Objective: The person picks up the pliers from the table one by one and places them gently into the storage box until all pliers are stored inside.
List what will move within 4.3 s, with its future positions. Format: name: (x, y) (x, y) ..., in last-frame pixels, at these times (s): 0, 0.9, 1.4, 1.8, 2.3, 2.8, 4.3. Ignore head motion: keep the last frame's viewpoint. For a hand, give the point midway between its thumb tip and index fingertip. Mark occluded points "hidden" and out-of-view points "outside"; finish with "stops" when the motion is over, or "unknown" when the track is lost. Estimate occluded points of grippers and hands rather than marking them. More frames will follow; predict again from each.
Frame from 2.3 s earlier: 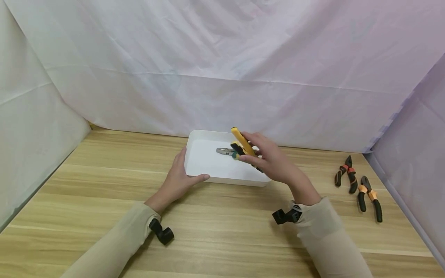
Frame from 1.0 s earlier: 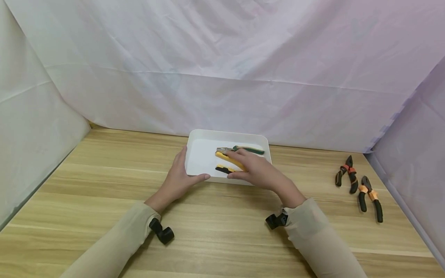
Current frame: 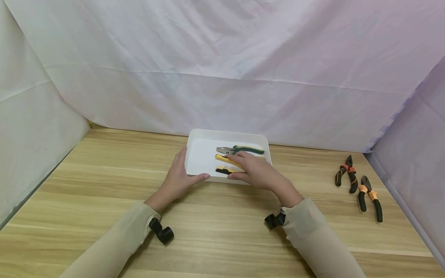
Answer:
right hand: (227, 168) (228, 168) (227, 169) (227, 169) (227, 170) (227, 170) (241, 163)

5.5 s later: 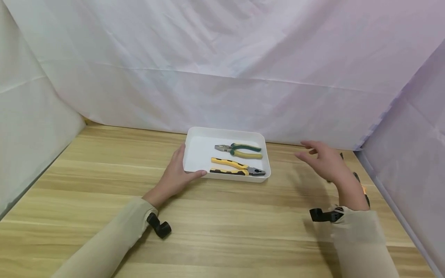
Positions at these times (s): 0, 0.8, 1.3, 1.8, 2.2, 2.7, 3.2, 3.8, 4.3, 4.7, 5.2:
red and black needle-nose pliers: hidden (333, 171) (333, 171) (333, 171) (335, 167) (334, 168) (334, 167) (332, 167) (330, 167) (328, 165) (325, 159)

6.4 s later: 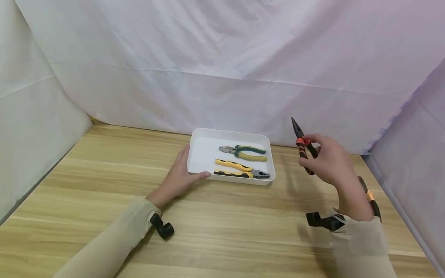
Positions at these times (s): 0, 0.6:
red and black needle-nose pliers: (303, 144) (280, 133)
right hand: (304, 149) (282, 140)

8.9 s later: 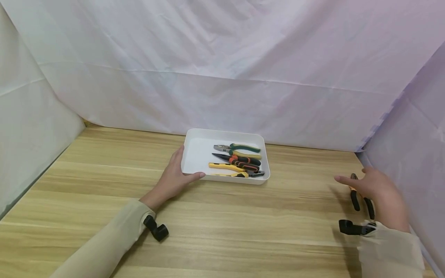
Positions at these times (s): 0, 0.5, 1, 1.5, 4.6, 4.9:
orange and black pliers: (359, 194) (359, 194) (359, 194) (358, 192) hidden (345, 169)
right hand: (357, 173) (354, 177) (356, 179) (358, 184) unknown

